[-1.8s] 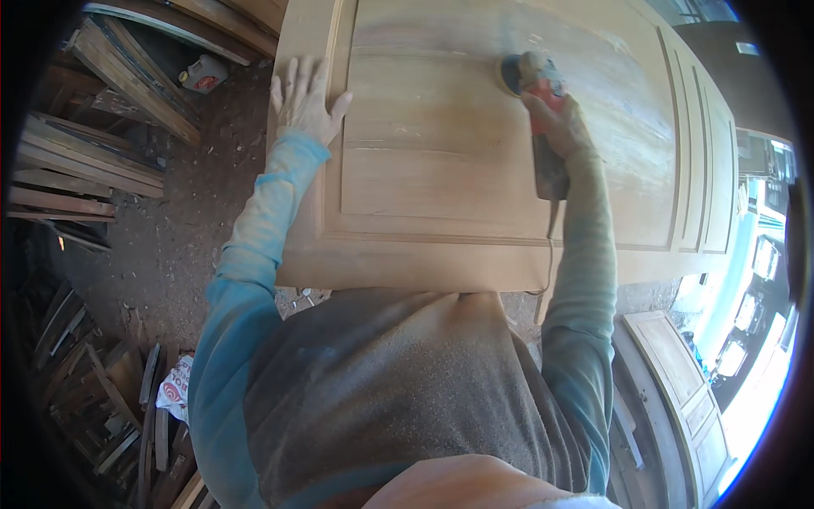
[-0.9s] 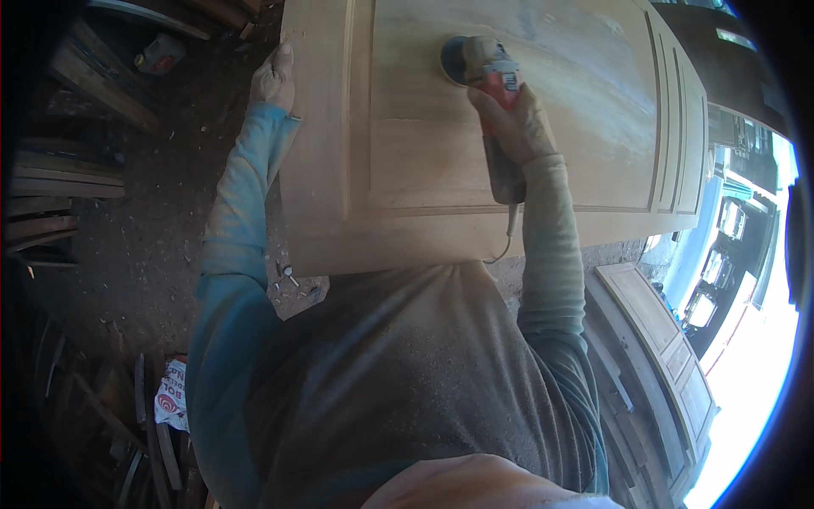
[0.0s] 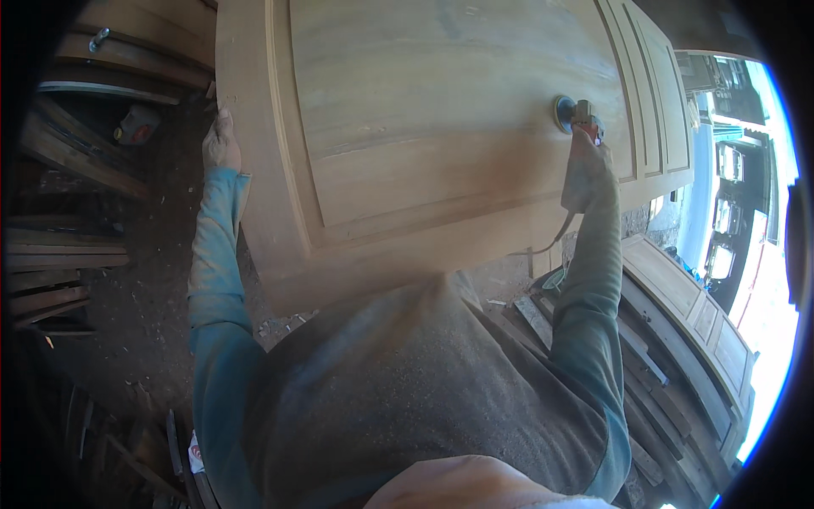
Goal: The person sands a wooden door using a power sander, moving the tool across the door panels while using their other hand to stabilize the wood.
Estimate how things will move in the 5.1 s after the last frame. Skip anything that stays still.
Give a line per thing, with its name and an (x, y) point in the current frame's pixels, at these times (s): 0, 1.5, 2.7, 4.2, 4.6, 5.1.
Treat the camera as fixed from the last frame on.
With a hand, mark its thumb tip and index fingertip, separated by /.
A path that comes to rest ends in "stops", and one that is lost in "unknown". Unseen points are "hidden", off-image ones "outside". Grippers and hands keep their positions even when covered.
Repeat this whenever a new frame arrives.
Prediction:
red and grey corded power sander: (581, 135) (581, 70) (591, 77) (617, 86) (590, 79) (576, 64)
left hand: (224, 106)/(225, 109) (173, 143)/(178, 167) (193, 121)/(192, 147) (182, 134)/(183, 160) (191, 130)/(191, 154) (215, 113)/(213, 126)
right hand: (576, 132)/(580, 141) (574, 67)/(581, 70) (580, 70)/(580, 78) (608, 77)/(610, 88) (582, 74)/(586, 82) (560, 59)/(563, 71)

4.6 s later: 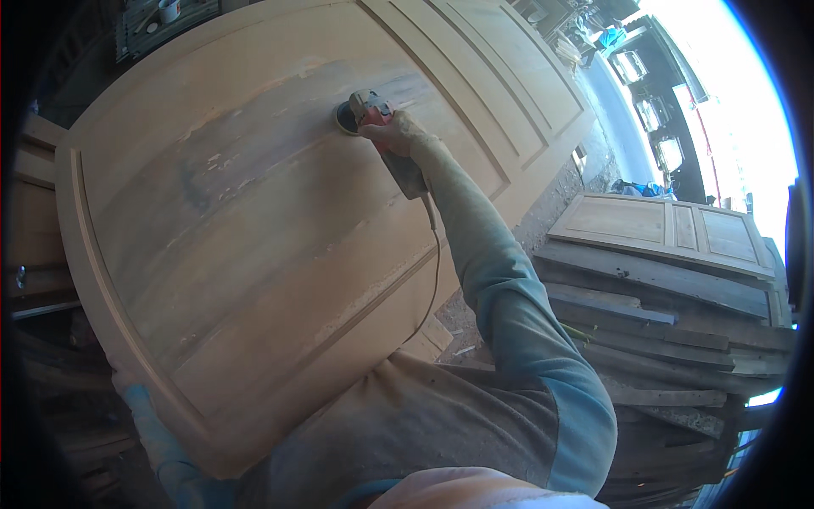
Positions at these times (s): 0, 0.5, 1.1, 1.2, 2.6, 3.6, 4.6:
red and grey corded power sander: (379, 127) (347, 128) (284, 175) (284, 172) (261, 185) (283, 152) (250, 174)
left hand: (110, 349)/(121, 362) (113, 338)/(121, 341) (116, 337)/(124, 342) stops
right hand: (362, 132)/(382, 131) (323, 140)/(344, 143) (278, 188)/(300, 177) (276, 192)/(299, 179) (253, 207)/(270, 190) (266, 174)/(282, 162) (234, 194)/(256, 175)

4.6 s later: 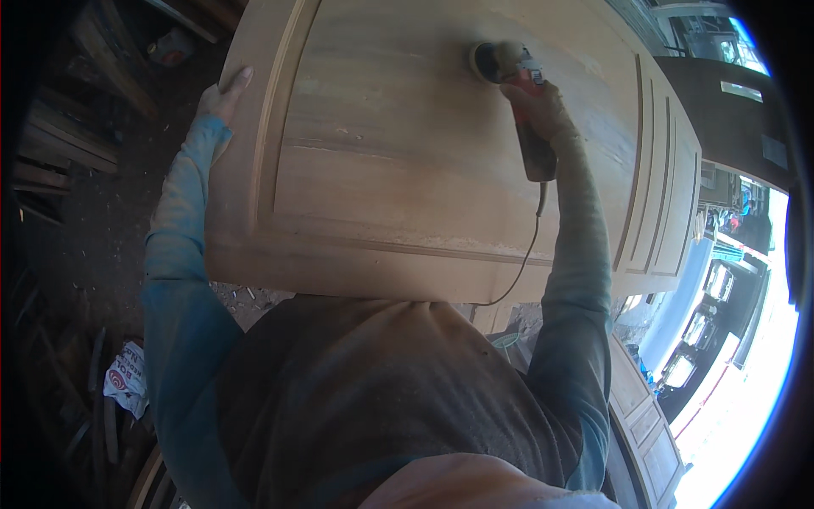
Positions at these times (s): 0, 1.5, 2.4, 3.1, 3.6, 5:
red and grey corded power sander: (523, 89) (465, 72) (499, 85) (381, 58) (407, 64) (550, 135)
left hand: (248, 72)/(239, 77) (250, 69)/(246, 82) (243, 68)/(236, 77) (237, 69)/(239, 83) (226, 64)/(237, 82) (215, 72)/(222, 80)
right hand: (505, 88)/(518, 92) (445, 80)/(461, 69) (482, 92)/(495, 86) (363, 71)/(385, 54) (391, 76)/(414, 68) (538, 124)/(542, 132)

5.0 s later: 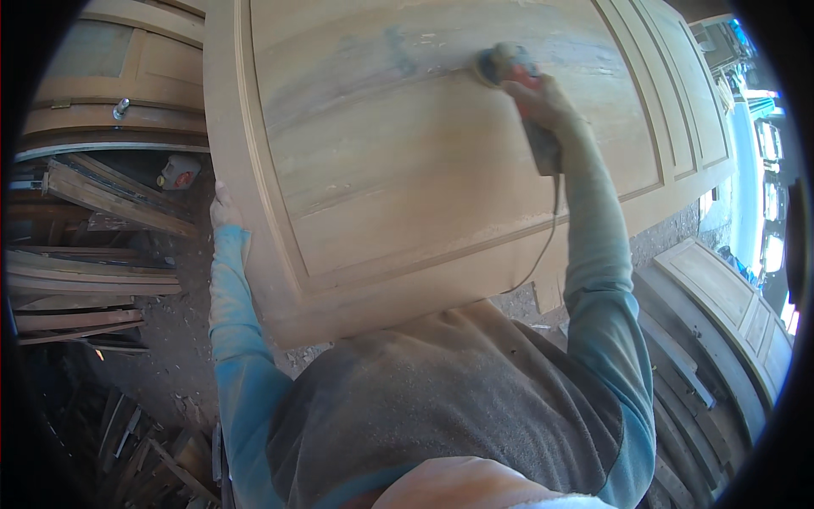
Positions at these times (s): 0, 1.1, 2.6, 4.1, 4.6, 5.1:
red and grey corded power sander: (523, 89) (412, 107) (433, 98) (474, 66) (450, 71) (442, 69)
left hand: (217, 182)/(228, 184) (287, 148)/(252, 125) (226, 158)/(231, 158) (249, 163)/(208, 162) (244, 164)/(212, 176) (246, 163)/(215, 175)
right hand: (504, 87)/(517, 90) (392, 117)/(418, 100) (407, 104)/(435, 99) (458, 77)/(468, 65) (436, 83)/(449, 72) (431, 81)/(440, 67)

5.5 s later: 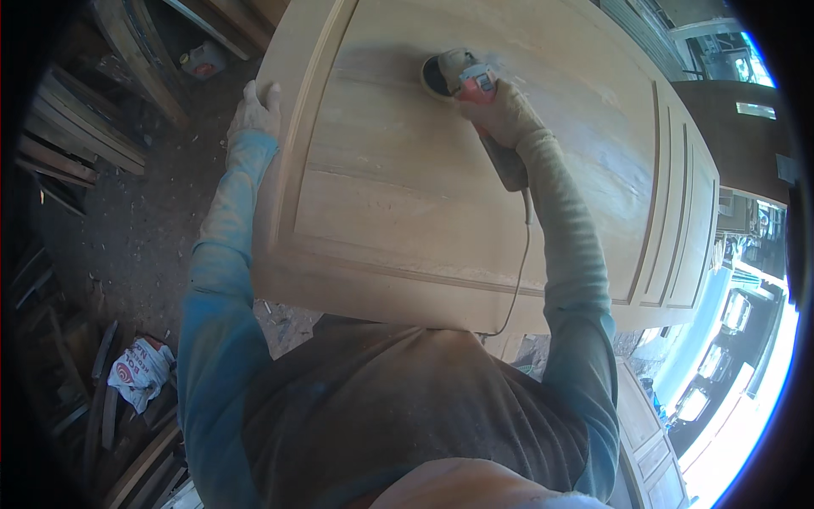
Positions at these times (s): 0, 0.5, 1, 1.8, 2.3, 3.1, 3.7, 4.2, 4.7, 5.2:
red and grey corded power sander: (476, 93) (431, 92) (407, 74) (540, 96) (521, 138) (623, 208) (463, 120) (516, 154) (474, 131) (495, 137)
left hand: (275, 88)/(250, 84) (265, 87)/(253, 83) (254, 88)/(253, 83) (254, 85)/(248, 82) (252, 87)/(247, 85) (498, 160)/(490, 110) (306, 99)/(274, 62) (305, 101)/(265, 67) (297, 101)/(262, 67) (297, 100)/(262, 67)
right hand: (462, 106)/(474, 98) (419, 100)/(436, 93) (389, 96)/(411, 84) (520, 97)/(526, 96) (503, 141)/(523, 142) (618, 203)/(618, 205) (448, 127)/(472, 124) (484, 144)/(503, 146) (451, 132)/(478, 134) (489, 140)/(504, 140)

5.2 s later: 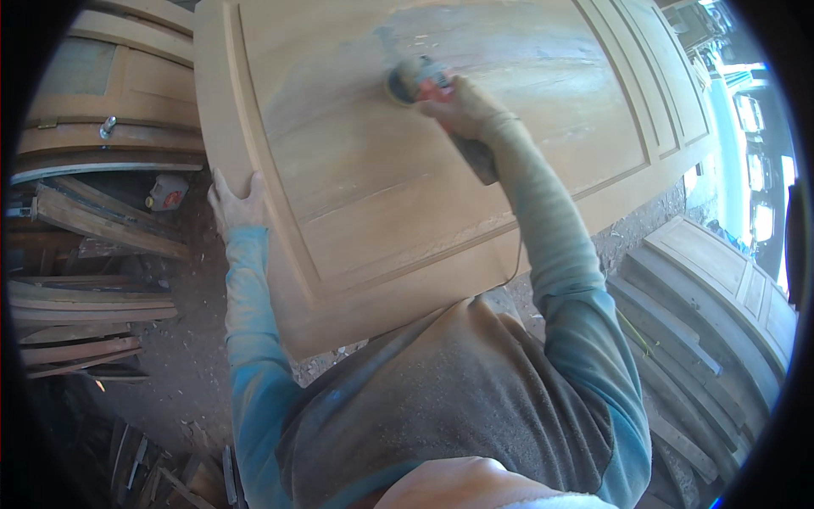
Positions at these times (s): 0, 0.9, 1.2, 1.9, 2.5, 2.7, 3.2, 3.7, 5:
red and grey corded power sander: (436, 98) (595, 84) (577, 80) (470, 94) (583, 129) (471, 137) (615, 139) (666, 180) (644, 74)
left hand: (258, 174)/(214, 167) (248, 174)/(207, 172) (241, 175)/(204, 172) (238, 174)/(202, 170) (243, 167)/(205, 169) (230, 189)/(205, 186) (452, 256)/(414, 250) (507, 96)/(463, 77) (621, 127)/(603, 104)
right hand: (431, 104)/(447, 95) (585, 80)/(590, 88) (569, 80)/(572, 82) (477, 110)/(490, 97) (573, 131)/(575, 128) (474, 161)/(484, 138) (613, 152)/(606, 137) (665, 192)/(659, 173) (644, 82)/(640, 72)

